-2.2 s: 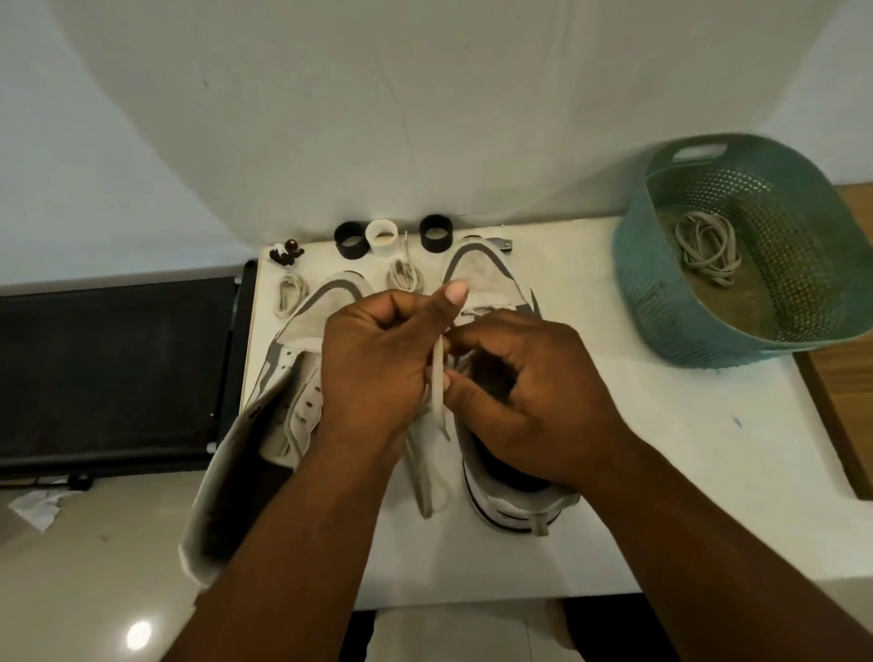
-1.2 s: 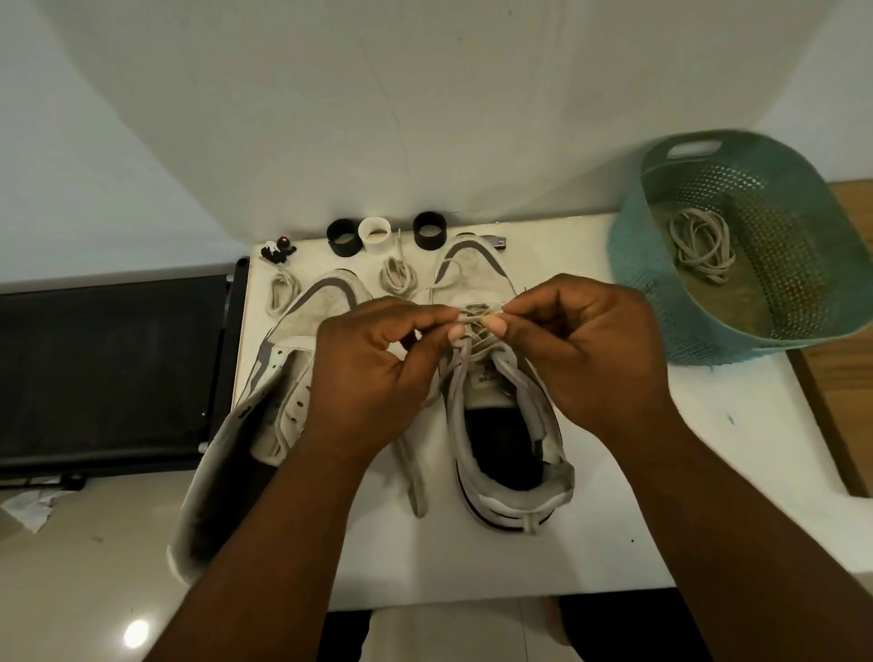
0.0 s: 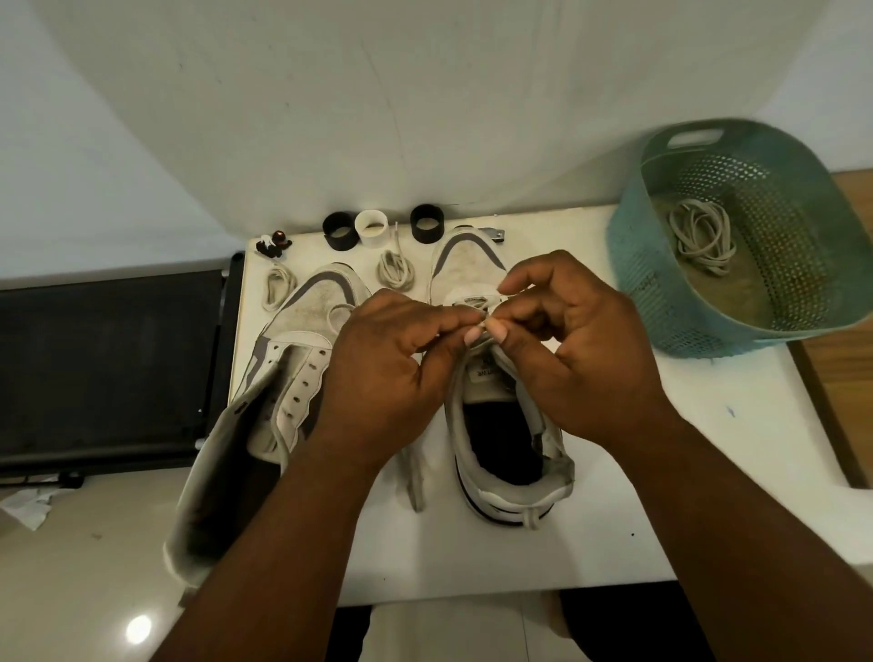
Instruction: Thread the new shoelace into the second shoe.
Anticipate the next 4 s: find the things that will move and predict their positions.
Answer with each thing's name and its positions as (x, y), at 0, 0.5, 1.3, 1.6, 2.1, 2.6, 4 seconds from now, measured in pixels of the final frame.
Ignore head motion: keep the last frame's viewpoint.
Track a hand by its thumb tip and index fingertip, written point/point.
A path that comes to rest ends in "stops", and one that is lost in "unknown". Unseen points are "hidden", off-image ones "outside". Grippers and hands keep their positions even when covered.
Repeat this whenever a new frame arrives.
light grey shoelace: (473, 334) (485, 334) (496, 331) (499, 336) (515, 340) (498, 335) (530, 328)
left hand: (470, 326)/(477, 309) (496, 355)/(493, 364) (503, 333)/(489, 315) (497, 352)/(457, 259) (478, 351)/(437, 254) (477, 344)/(434, 255) (447, 330)/(489, 259)
right hand: (489, 320)/(498, 287) (510, 353)/(510, 351) (521, 330)/(515, 341) (599, 252)/(595, 266) (597, 252)/(605, 272) (513, 322)/(551, 339) (629, 281)/(652, 247)

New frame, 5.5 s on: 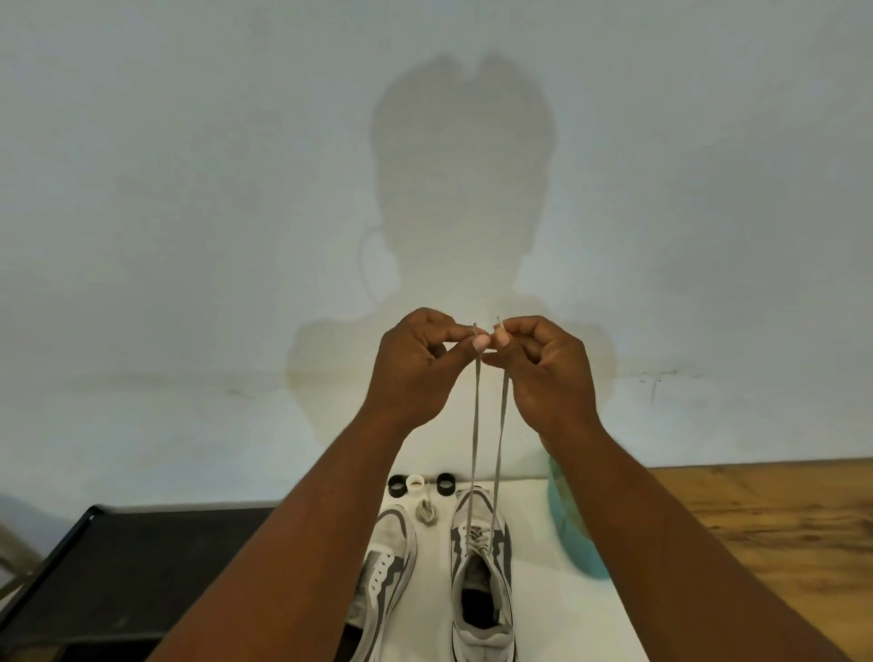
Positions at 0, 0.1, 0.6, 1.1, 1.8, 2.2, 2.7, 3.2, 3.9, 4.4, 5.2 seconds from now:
light grey shoelace: (486, 444) (482, 440) (483, 439) (480, 440) (478, 523) (477, 523) (478, 525) (484, 534) (482, 528) (475, 532) (481, 522)
left hand: (479, 334)/(483, 331) (476, 328)/(476, 324) (477, 327)/(480, 314) (479, 334)/(482, 322) (395, 402)/(395, 400) (475, 518)/(471, 508) (487, 515)/(471, 490) (475, 520)/(482, 519) (475, 515)/(477, 493) (469, 511)/(480, 492) (441, 507)/(457, 506)
right hand: (499, 332)/(498, 329) (500, 324)/(495, 324) (491, 325)/(484, 320) (488, 329)/(481, 329) (536, 407)/(528, 406) (483, 518)/(483, 510) (474, 536)/(466, 530) (493, 525)/(484, 522) (498, 517)/(493, 510) (492, 527)/(486, 518) (515, 508)/(510, 501)

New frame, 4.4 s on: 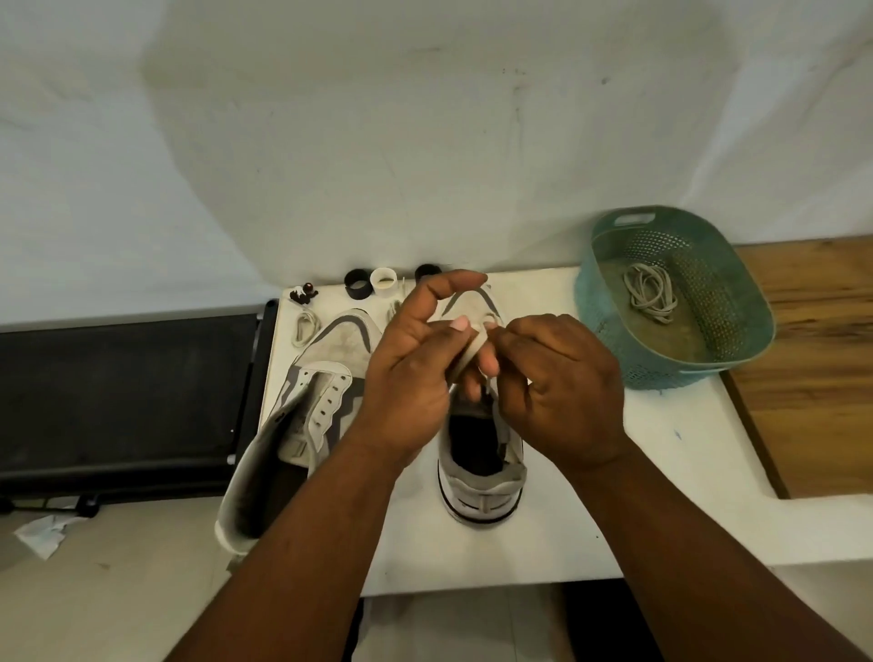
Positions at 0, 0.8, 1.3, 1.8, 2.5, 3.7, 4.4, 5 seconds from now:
light grey shoelace: (475, 348) (484, 331) (485, 363) (476, 357) (475, 363) (476, 366) (481, 349) (485, 348)
left hand: (464, 317)/(486, 284) (415, 311)/(442, 307) (449, 359)/(446, 321) (378, 347)/(367, 367) (434, 371)/(443, 363) (431, 345)/(444, 357) (470, 343)/(484, 321) (483, 356)/(480, 311)
right hand: (504, 339)/(493, 324) (545, 308)/(538, 296) (515, 350)/(527, 356) (546, 349)/(554, 355) (519, 356)/(526, 367) (546, 363)/(530, 368) (498, 343)/(482, 314) (490, 344)/(474, 342)

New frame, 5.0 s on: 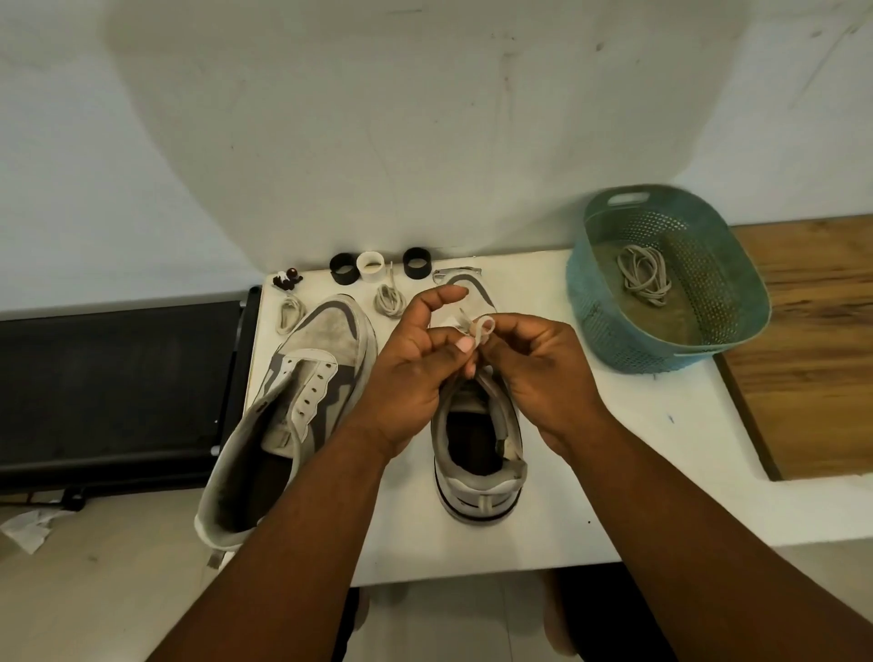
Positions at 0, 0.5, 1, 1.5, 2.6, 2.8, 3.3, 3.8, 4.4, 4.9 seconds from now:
light grey shoelace: (475, 333) (477, 335) (475, 349) (472, 345) (471, 350) (471, 352) (468, 356) (473, 357) (472, 364) (562, 343)
left hand: (472, 341)/(469, 295) (475, 338)/(466, 276) (469, 329)/(461, 286) (461, 332)/(478, 328) (431, 322)/(423, 342) (415, 321)/(409, 344) (395, 331)/(387, 352) (372, 305)/(371, 328) (445, 347)/(433, 367) (448, 388)/(448, 361)
right hand: (480, 329)/(463, 326) (485, 333)/(473, 336) (484, 351)/(483, 347) (487, 345)/(485, 337) (506, 347)/(505, 347) (528, 340)/(536, 356) (543, 359)/(553, 380) (567, 351)/(547, 342) (522, 352)/(511, 358) (513, 398)/(518, 404)

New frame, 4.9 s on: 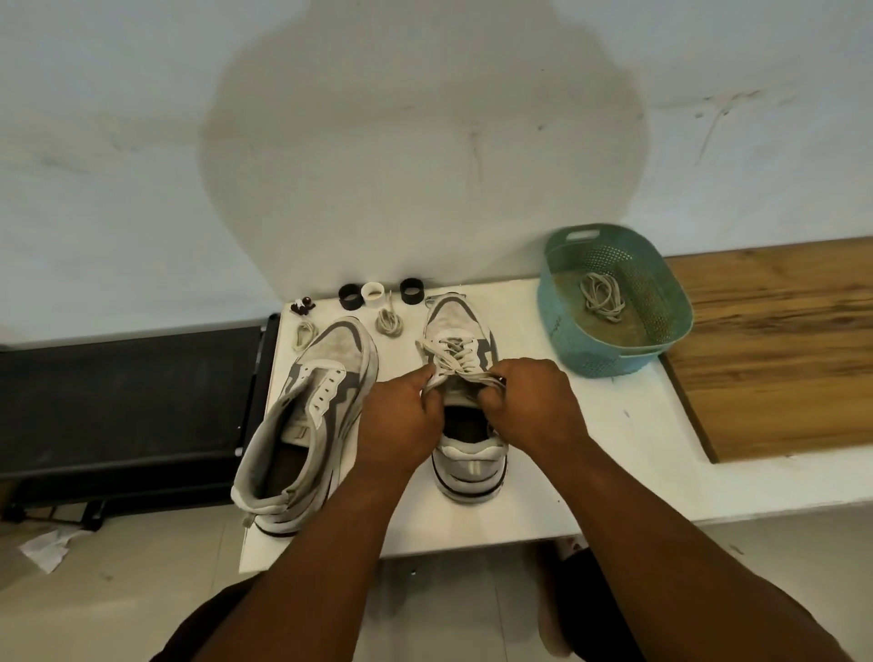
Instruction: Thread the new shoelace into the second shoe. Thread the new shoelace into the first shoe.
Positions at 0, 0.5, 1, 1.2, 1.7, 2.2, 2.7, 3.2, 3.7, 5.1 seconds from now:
grey and white sneaker: (462, 396) (525, 383) (526, 379) (530, 368) stops
grey and white sneaker: (308, 423) (308, 423) (308, 423) (308, 423) (312, 430) (387, 435) (398, 411) stops
light grey shoelace: (602, 296) (602, 296) (602, 296) (602, 296) (602, 296) (602, 296) (602, 296) (602, 296) (599, 308) (385, 345)
left hand: (435, 381)/(436, 362) (506, 362)/(502, 351) (461, 356)/(442, 340) (337, 338)/(316, 337) (315, 386)/(306, 413) (386, 392)/(374, 420) (419, 340)/(393, 328) (605, 255)/(613, 249) (581, 237)/(592, 234) (304, 339)/(316, 345)
right hand: (487, 388)/(493, 396) (553, 365)/(552, 356) (494, 347)/(506, 326) (372, 371)/(398, 360) (299, 415)/(348, 369) (383, 427)/(416, 373) (398, 378)/(433, 332) (596, 280)/(605, 268) (604, 319)/(606, 306) (430, 337)/(439, 313)

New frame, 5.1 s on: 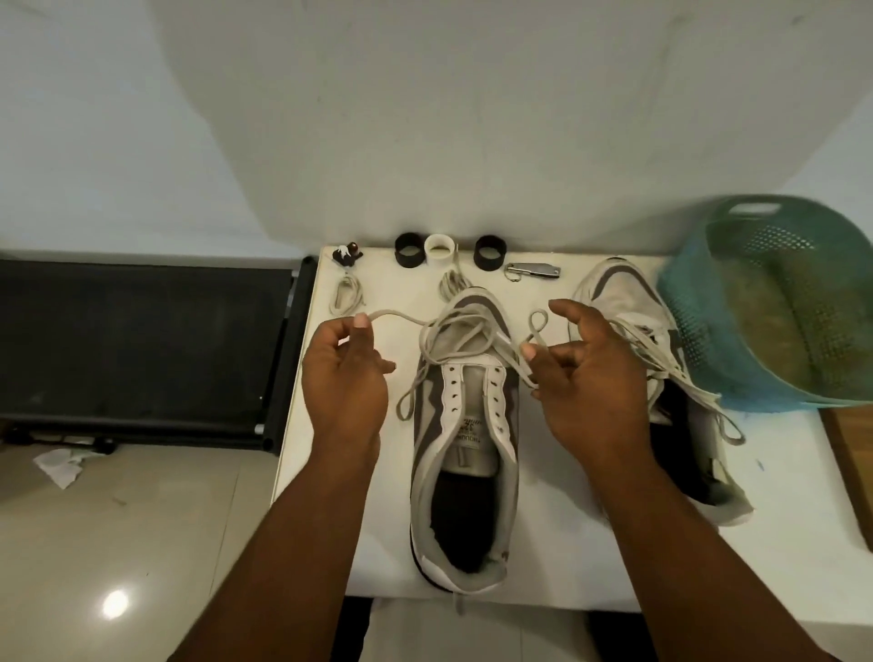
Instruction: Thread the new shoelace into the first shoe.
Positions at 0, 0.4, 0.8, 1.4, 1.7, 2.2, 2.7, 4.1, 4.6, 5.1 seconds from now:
left hand: (354, 314)/(368, 323) (460, 337)/(444, 328) (478, 381)/(454, 364) (473, 363)/(480, 356) (477, 357)/(468, 354) (494, 394)/(458, 371) (452, 382)/(451, 366) (439, 384)/(437, 346) (455, 357)/(463, 352) (464, 363)/(466, 364)
right hand: (528, 338)/(543, 304) (575, 307)/(606, 248) (483, 352)/(477, 336) (489, 347)/(486, 318) (518, 330)/(516, 302) (485, 366)/(478, 358) (460, 370)/(461, 345) (463, 384)/(473, 388) (483, 359)/(509, 367) (474, 367)/(465, 369)

